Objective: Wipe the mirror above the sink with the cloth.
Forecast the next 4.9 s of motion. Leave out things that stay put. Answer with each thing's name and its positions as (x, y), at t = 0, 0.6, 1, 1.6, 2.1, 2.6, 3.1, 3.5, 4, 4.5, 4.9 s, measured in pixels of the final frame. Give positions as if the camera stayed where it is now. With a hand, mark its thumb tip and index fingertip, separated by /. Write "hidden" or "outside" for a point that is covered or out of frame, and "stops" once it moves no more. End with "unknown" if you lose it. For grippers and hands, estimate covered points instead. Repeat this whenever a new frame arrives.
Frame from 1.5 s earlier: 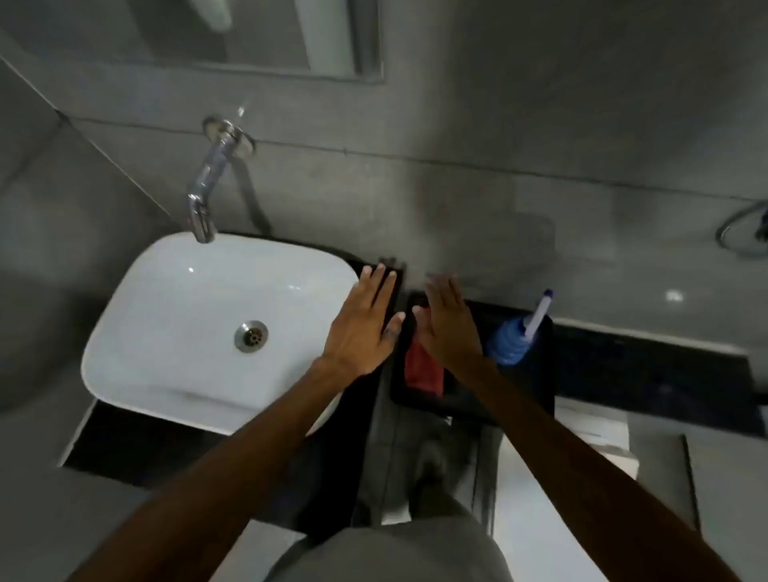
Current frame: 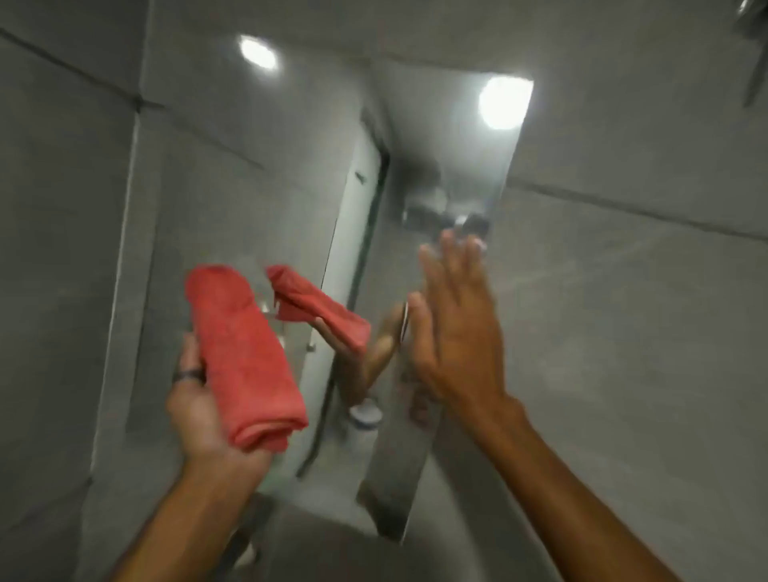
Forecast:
red cloth: (246, 358) (371, 94) (466, 200) (496, 92) (475, 176) (463, 176) (410, 425) (407, 456) (492, 107) (327, 93) (208, 82)
left hand: (228, 322)/(258, 299) (412, 104)/(372, 51) (488, 244)/(488, 182) (531, 108)/(507, 39) (517, 210)/(493, 140) (506, 196)/(475, 141) (434, 456)/(418, 408) (429, 487)/(413, 430) (515, 121)/(502, 49) (340, 84)/(314, 35) (200, 48)/(163, 22)
right hand: (413, 287)/(428, 238) (544, 164)/(586, 113) (607, 161)/(638, 125) (560, 164)/(605, 117) (549, 179)/(584, 134) (524, 220)/(552, 171) (483, 392)/(497, 351) (494, 412)/(502, 368) (559, 168)/(588, 117) (417, 123)/(443, 57) (308, 114)/(331, 49)

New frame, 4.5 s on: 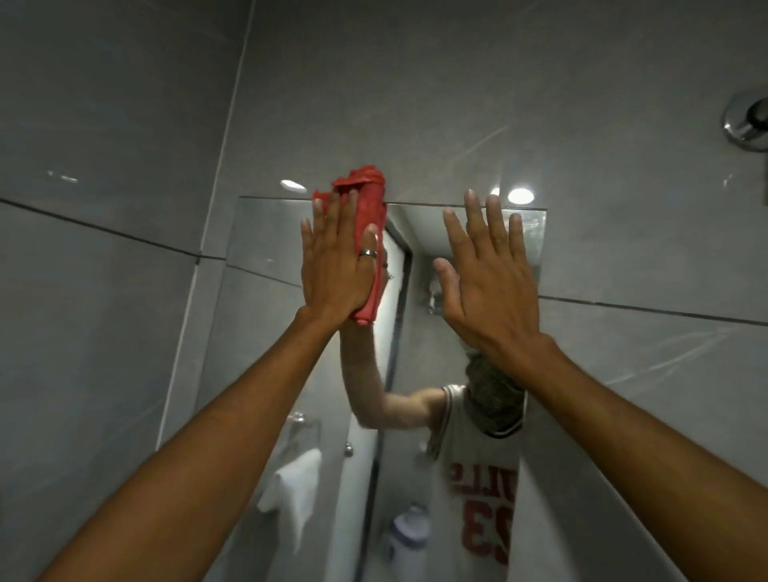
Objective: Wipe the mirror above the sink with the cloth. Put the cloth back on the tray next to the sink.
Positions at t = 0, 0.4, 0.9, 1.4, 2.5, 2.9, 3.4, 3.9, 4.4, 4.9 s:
red cloth: (358, 240) (258, 239) (274, 332) (207, 457) outside (466, 556) (487, 250) (456, 496) outside outside
left hand: (368, 229)/(344, 194) (251, 214)/(223, 198) (277, 330)/(263, 291) (207, 447)/(176, 425) outside outside/(459, 523) (508, 249)/(473, 200) (492, 529)/(435, 465) outside outside
right hand: (441, 259)/(458, 203) (342, 260)/(360, 207) (347, 316)/(362, 260) (335, 398)/(351, 336) outside/(549, 522) (578, 563)/(582, 489) (594, 393)/(599, 331) (634, 514)/(631, 437) outside outside

